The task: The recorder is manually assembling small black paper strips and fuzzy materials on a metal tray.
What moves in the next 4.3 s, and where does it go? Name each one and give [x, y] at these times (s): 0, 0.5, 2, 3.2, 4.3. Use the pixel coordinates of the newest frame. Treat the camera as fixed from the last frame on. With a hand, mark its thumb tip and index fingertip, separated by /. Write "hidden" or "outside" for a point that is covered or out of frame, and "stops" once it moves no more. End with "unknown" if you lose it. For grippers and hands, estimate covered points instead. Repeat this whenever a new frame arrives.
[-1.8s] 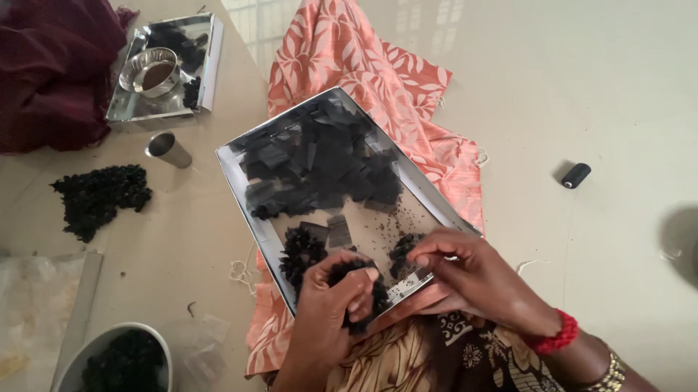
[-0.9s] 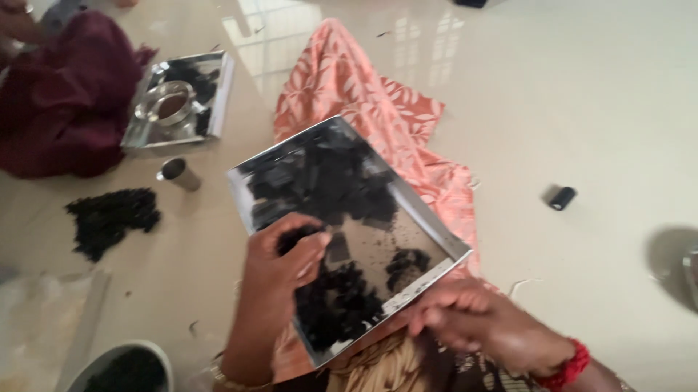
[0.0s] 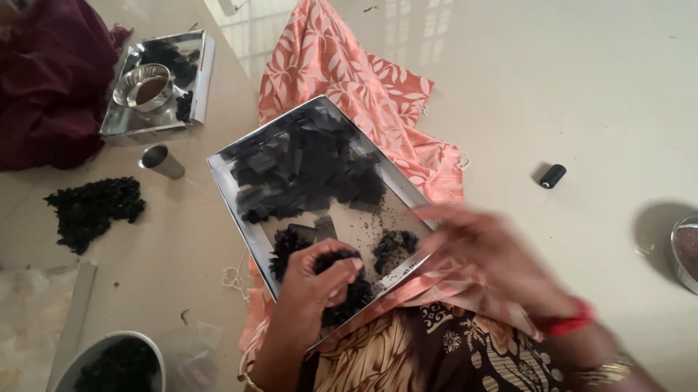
black fuzzy garland: [338, 278] [343, 279] [356, 274] [348, 280] [355, 291]
left hand: [355, 265]/[356, 260] [359, 261]/[360, 259] [370, 265]/[374, 259] [350, 262]/[356, 258] [378, 279]/[381, 278]
right hand: [445, 254]/[421, 223] [390, 260]/[384, 266] [392, 287]/[375, 290] [460, 246]/[440, 244] [403, 256]/[389, 253]

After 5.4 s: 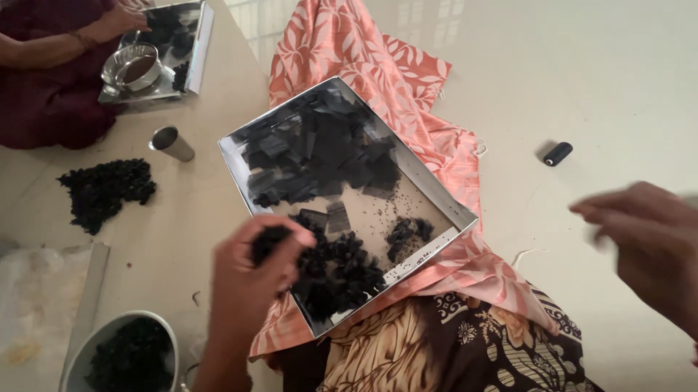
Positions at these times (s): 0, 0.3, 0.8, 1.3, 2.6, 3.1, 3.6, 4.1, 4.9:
black fuzzy garland: [278, 248] [368, 282] [356, 277] [371, 298] [355, 262] [360, 264] [356, 268] stops
left hand: [303, 238]/[302, 237] [403, 284]/[403, 275] [388, 282]/[386, 284] [398, 300]/[393, 294] [372, 249]/[374, 248] [377, 255]/[376, 250] [376, 255]/[373, 253] [372, 257]/[369, 253] [366, 260]/[366, 256]
right hand: [611, 233]/[592, 238] [410, 320]/[383, 251] [450, 297]/[416, 292] [405, 254]/[385, 244] [396, 248]/[381, 243] [399, 258]/[385, 249] [394, 272]/[374, 231] [406, 252]/[386, 231] [436, 227]/[432, 177]

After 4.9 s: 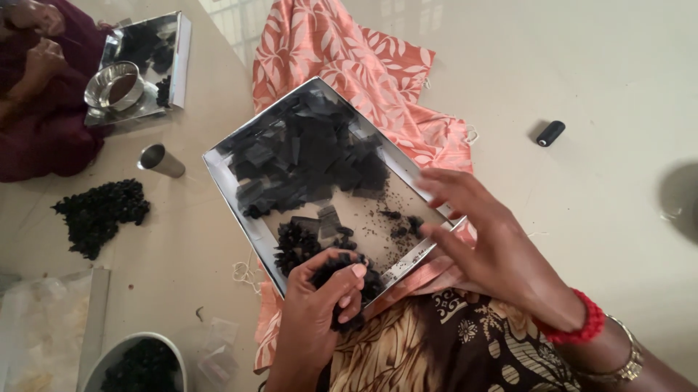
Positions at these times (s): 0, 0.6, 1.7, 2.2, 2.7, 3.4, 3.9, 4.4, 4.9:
black fuzzy garland: [345, 279] [345, 278] [354, 285] [346, 280] [346, 274] [346, 281] [339, 284] [340, 278] [312, 292]
left hand: [359, 269]/[359, 263] [358, 265]/[358, 258] [372, 276]/[377, 273] [367, 268]/[367, 264] [354, 261]/[366, 256] [360, 270]/[367, 265] [363, 276]/[363, 272] [350, 265]/[359, 258] [330, 289]/[326, 276]
right hand: [426, 229]/[417, 178] [401, 263]/[389, 280] [407, 282]/[383, 283] [413, 270]/[400, 270] [398, 293]/[359, 275] [465, 242]/[429, 214] [425, 258]/[406, 223] [393, 294]/[355, 277] [512, 246]/[488, 235]

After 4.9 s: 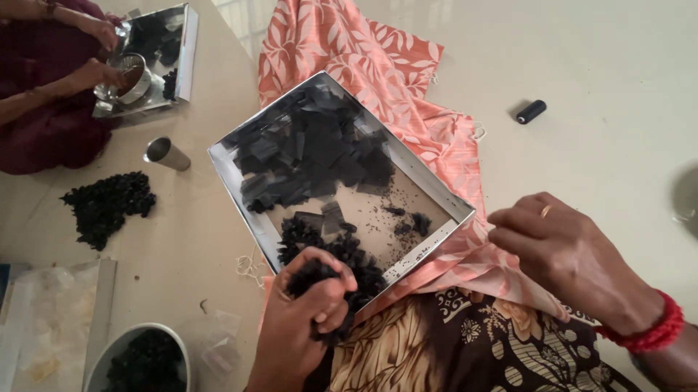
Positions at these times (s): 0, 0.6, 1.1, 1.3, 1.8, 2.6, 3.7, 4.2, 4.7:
black fuzzy garland: [318, 285] [356, 282] [360, 275] [345, 263] [347, 266] [348, 260] [355, 263] [356, 269] [351, 265]
small black folded piece: hidden hidden hidden [377, 217] [362, 240] hidden hidden hidden hidden
left hand: [337, 282]/[333, 270] [383, 282]/[383, 285] [384, 268]/[390, 270] [358, 243]/[365, 243] [364, 248]/[368, 248] [365, 247]/[370, 245] [374, 253]/[385, 254] [378, 255]/[380, 256] [364, 252]/[369, 248]
right hand: [522, 243]/[497, 231] [517, 213]/[478, 195] [404, 212]/[395, 205] [384, 224]/[378, 220] [390, 256]/[371, 241] [392, 277]/[388, 279] [397, 274]/[376, 258] [410, 217]/[391, 195] [421, 282]/[375, 263]

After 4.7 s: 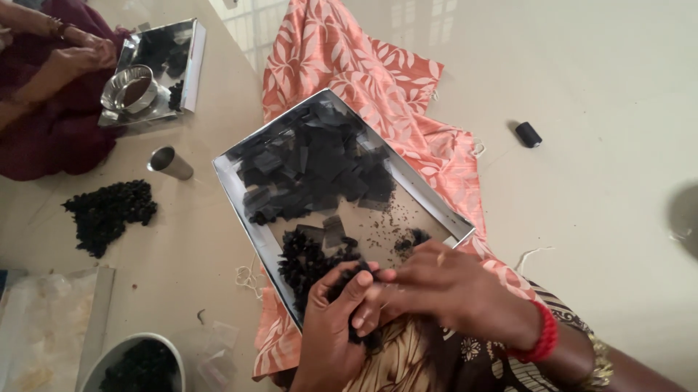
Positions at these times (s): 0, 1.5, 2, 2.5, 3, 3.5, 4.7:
black fuzzy garland: [351, 287] [350, 288] [338, 285] [285, 247] [302, 247] [314, 248] [305, 255]
left hand: [365, 275]/[370, 271] [371, 280]/[376, 276] [351, 268]/[351, 264] [302, 232]/[302, 224] [319, 234]/[322, 229] [333, 237]/[334, 228] [316, 238]/[320, 231]
right hand: [422, 306]/[376, 287] [447, 254]/[417, 219] [430, 279]/[412, 271] [393, 297]/[375, 296] [456, 247]/[431, 198] [355, 252]/[343, 246] [559, 234]/[548, 240]

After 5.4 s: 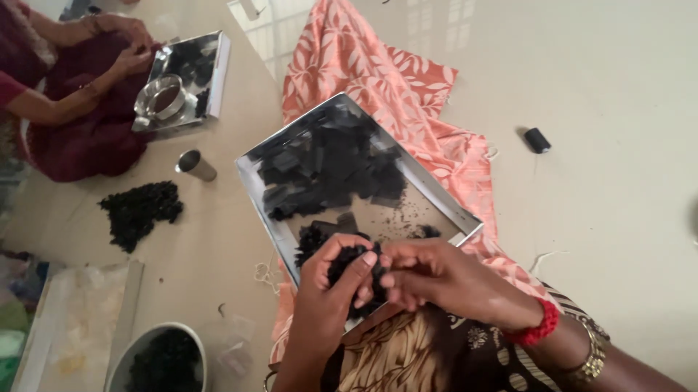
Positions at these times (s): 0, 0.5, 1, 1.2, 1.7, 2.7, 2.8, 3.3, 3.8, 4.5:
black fuzzy garland: [353, 270] [360, 275] [346, 273] [339, 278] [334, 275] [355, 279] [357, 277] [349, 278] [344, 279] [340, 279]
left hand: [371, 256]/[372, 253] [380, 266]/[384, 265] [359, 256]/[365, 249] [339, 259]/[345, 254] [353, 263]/[355, 260] [373, 258]/[382, 257] [376, 255]/[384, 255] [363, 260]/[364, 264] [359, 265]/[353, 263] [355, 265]/[354, 263]
right hand: [391, 282]/[381, 281] [390, 289]/[364, 234] [433, 297]/[372, 277] [510, 222]/[462, 215] [599, 236]/[556, 238] [391, 247]/[388, 249] [387, 250]/[385, 251] [386, 272]/[372, 254] [400, 256]/[394, 267] [505, 206]/[481, 183]

